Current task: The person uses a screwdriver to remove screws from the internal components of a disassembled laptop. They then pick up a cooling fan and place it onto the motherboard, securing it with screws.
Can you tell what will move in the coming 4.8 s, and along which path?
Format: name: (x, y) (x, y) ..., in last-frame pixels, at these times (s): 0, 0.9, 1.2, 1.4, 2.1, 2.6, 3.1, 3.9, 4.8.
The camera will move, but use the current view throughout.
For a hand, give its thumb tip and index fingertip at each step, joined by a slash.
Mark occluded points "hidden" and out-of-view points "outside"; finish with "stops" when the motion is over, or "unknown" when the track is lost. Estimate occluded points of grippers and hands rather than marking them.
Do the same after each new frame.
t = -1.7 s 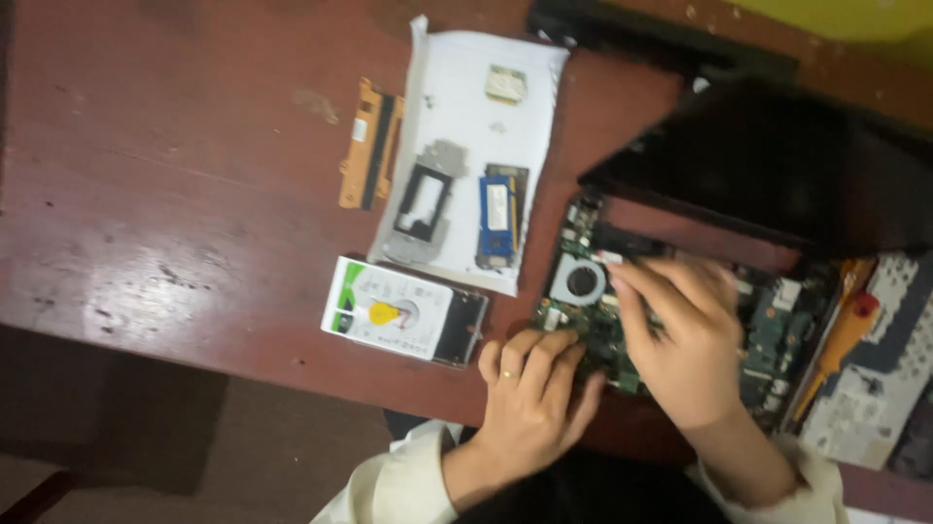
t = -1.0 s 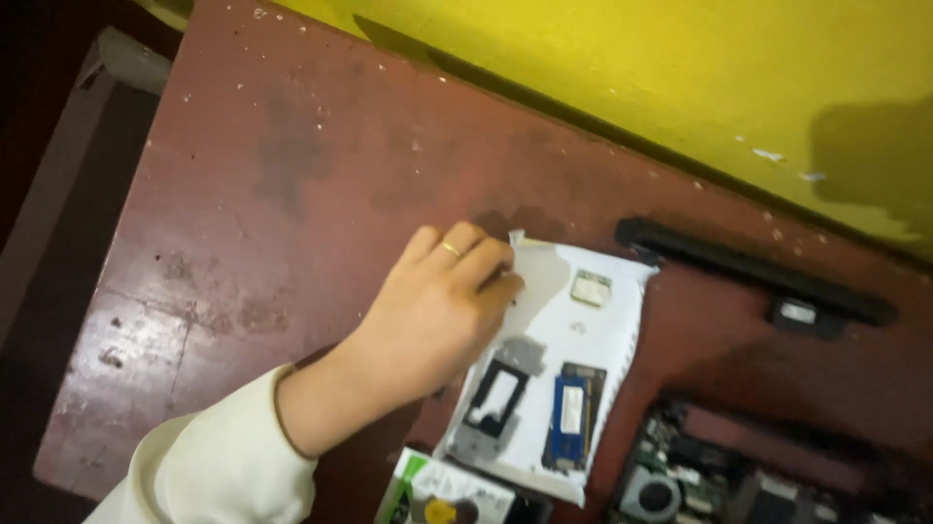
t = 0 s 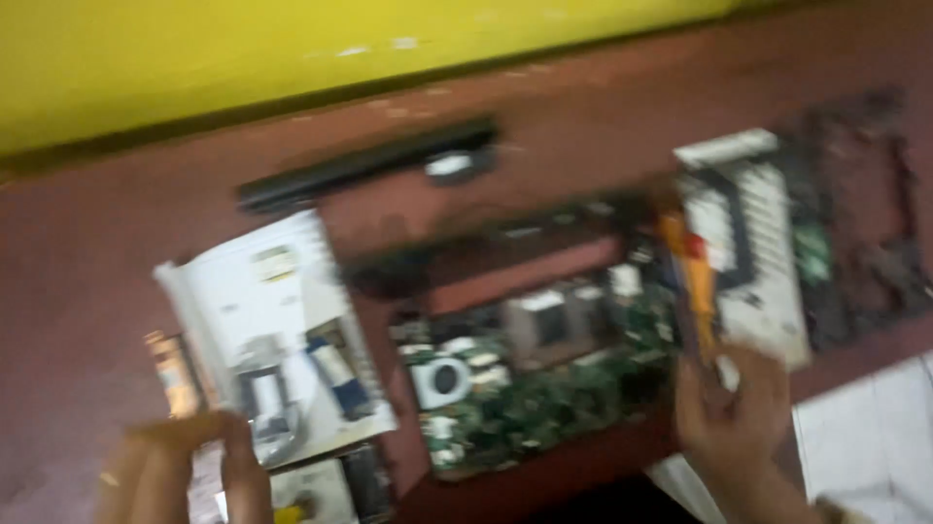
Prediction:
yellow screwdriver with red cap: (703, 298) (830, 302) (818, 405) (775, 445) (729, 465) (694, 422) (525, 408) (476, 425) (478, 456)
small dark screw: hidden hidden (631, 401) (585, 409) (556, 396) hidden hidden hidden hidden
left hand: (238, 430)/(244, 430) (597, 365)/(602, 372) (569, 391)/(582, 404) (557, 402)/(572, 418) (545, 406)/(562, 410) (502, 448)/(461, 404) (502, 419)/(467, 390) (502, 427)/(457, 390) (482, 445)/(491, 390)
right hand: (693, 365)/(709, 357) (835, 314)/(844, 287) (904, 442)/(876, 361) (828, 465)/(775, 425) outside/(681, 419) (709, 446)/(687, 391) (535, 412)/(547, 382) (466, 432)/(490, 401) (491, 485)/(444, 435)

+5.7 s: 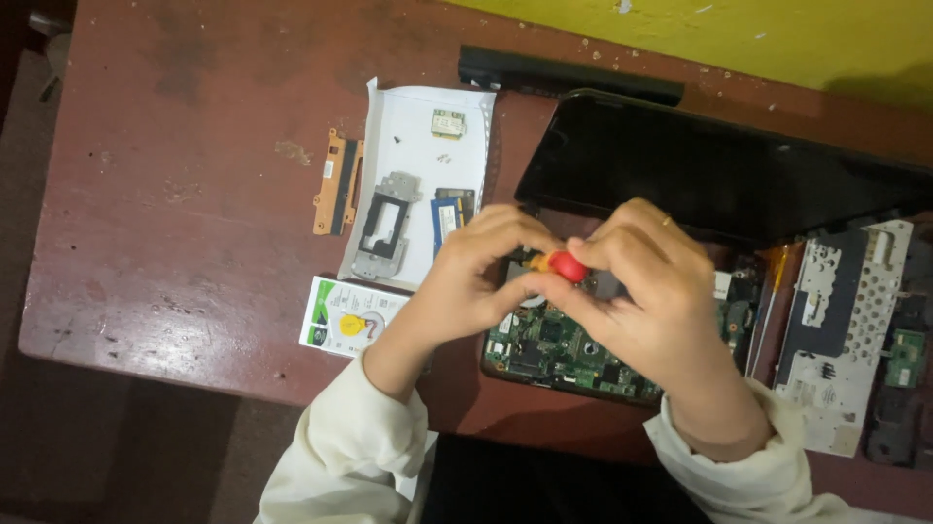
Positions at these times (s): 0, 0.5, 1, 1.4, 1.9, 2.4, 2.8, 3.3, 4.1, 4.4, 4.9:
yellow screwdriver with red cap: (551, 263) (547, 269) (542, 275) (539, 279) (545, 302) (543, 294) (540, 288) (537, 276) (532, 245) (526, 269) (555, 264)
left hand: (560, 294)/(563, 255) (560, 291)/(574, 257) (550, 301)/(543, 282) (549, 305)/(545, 261) (543, 303)/(566, 273) (543, 296)/(558, 283) (553, 312)/(552, 280) (509, 325)/(515, 259) (495, 330)/(515, 247) stops
right hand: (528, 286)/(585, 271) (546, 303)/(538, 266) (534, 301)/(523, 268) (531, 303)/(533, 262) (541, 322)/(519, 300) (559, 325)/(520, 296) (526, 316)/(521, 273) (541, 297)/(515, 265) (515, 259)/(542, 214) (545, 289)/(518, 273) (540, 283)/(560, 265)

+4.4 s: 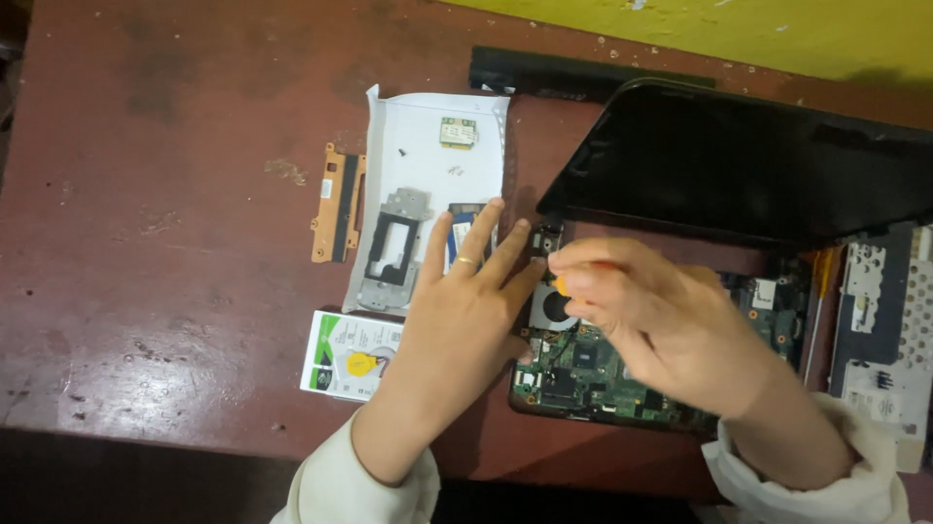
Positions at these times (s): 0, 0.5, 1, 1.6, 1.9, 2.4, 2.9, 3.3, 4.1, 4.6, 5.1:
yellow screwdriver with red cap: (566, 284) (602, 276) (597, 284) (774, 269) (749, 291) (736, 314) (743, 328) (745, 340) (686, 347) (689, 340) (674, 309)
left hand: (524, 351)/(538, 264) (517, 348)/(540, 264) (520, 350)/(542, 262) (524, 351)/(542, 261) (531, 343)/(543, 258) (556, 336)/(536, 255) (560, 322)/(536, 255) (560, 318)/(537, 254) (551, 319)/(531, 258) (546, 318)/(528, 256) (540, 330)/(527, 257)
right hand: (586, 305)/(561, 289) (584, 300)/(610, 278) (604, 302)/(618, 299) (740, 271)/(766, 250) (743, 292)/(786, 271) (709, 314)/(708, 297) (734, 320)/(726, 304) (738, 336)/(730, 314) (682, 374)/(672, 321) (705, 371)/(693, 309) (714, 345)/(695, 293)

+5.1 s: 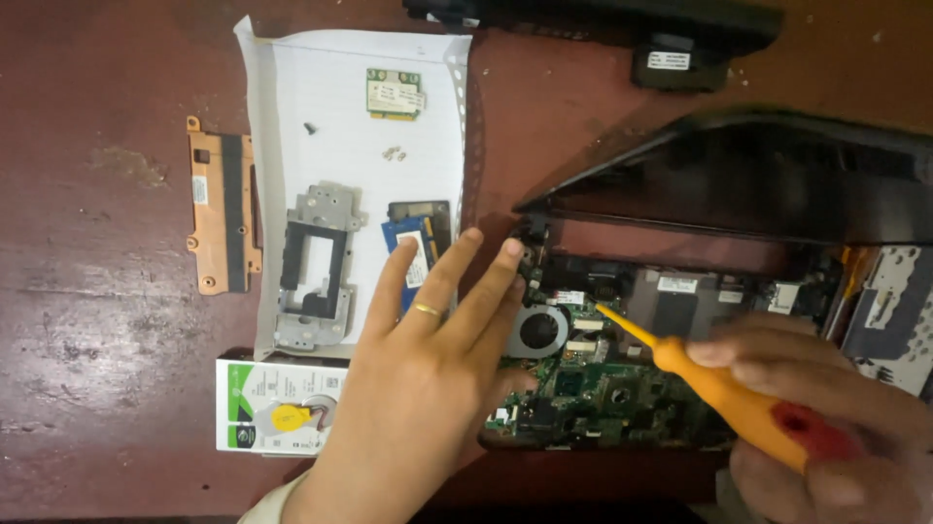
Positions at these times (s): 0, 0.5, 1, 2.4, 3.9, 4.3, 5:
yellow screwdriver with red cap: (711, 381) (721, 367) (736, 391) (730, 380) (752, 399) (763, 384) (915, 407)
left hand: (530, 381)/(515, 292) (532, 376)/(516, 290) (417, 396)/(493, 377) (696, 386)/(729, 346) (710, 391)/(743, 352) (704, 387)/(736, 342) (625, 328)/(637, 290)
right hand: (763, 442)/(744, 365) (809, 427)/(806, 425) (814, 464)/(854, 434) (787, 452)/(810, 405) (831, 454)/(806, 407) (847, 452)/(820, 353) outside

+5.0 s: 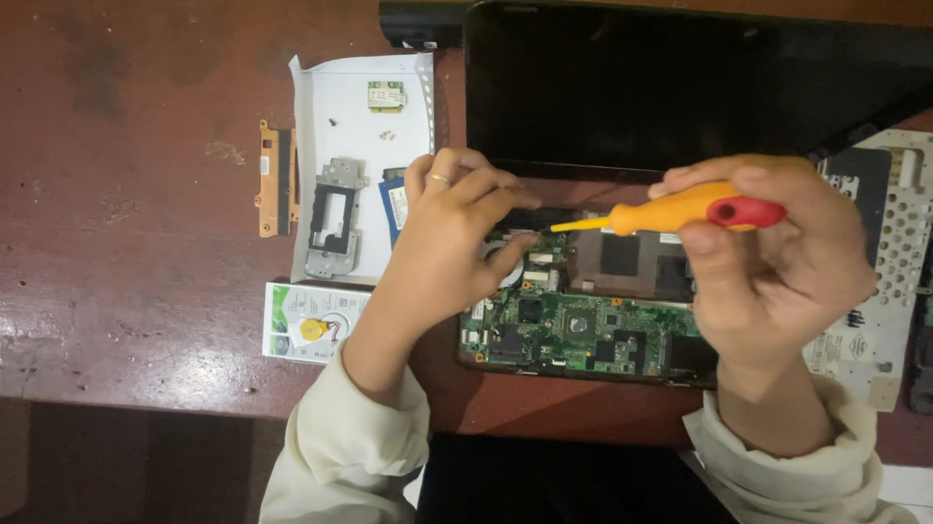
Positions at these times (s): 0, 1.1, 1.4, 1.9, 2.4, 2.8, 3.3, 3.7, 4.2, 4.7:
yellow screwdriver with red cap: (663, 214) (687, 270) (681, 276) (623, 253) (607, 279) (603, 274) (605, 264) (604, 265) (604, 262) (612, 254)
left hand: (535, 237)/(536, 204) (405, 323)/(412, 328) (448, 351)/(448, 336) (456, 361)/(466, 359) (483, 347)/(482, 333) (576, 299)/(606, 257) (603, 303)/(604, 231) (601, 297)/(615, 242) (591, 280)/(602, 242) (587, 271)/(600, 239)
right hand: (693, 225)/(727, 175) (744, 276)/(731, 261) (738, 311)/(780, 301) (660, 269)/(679, 240) (659, 313)/(626, 318) (617, 308)/(611, 274) (631, 285)/(626, 249) (620, 288)/(631, 242) (623, 279)/(646, 234) (641, 269)/(634, 238)

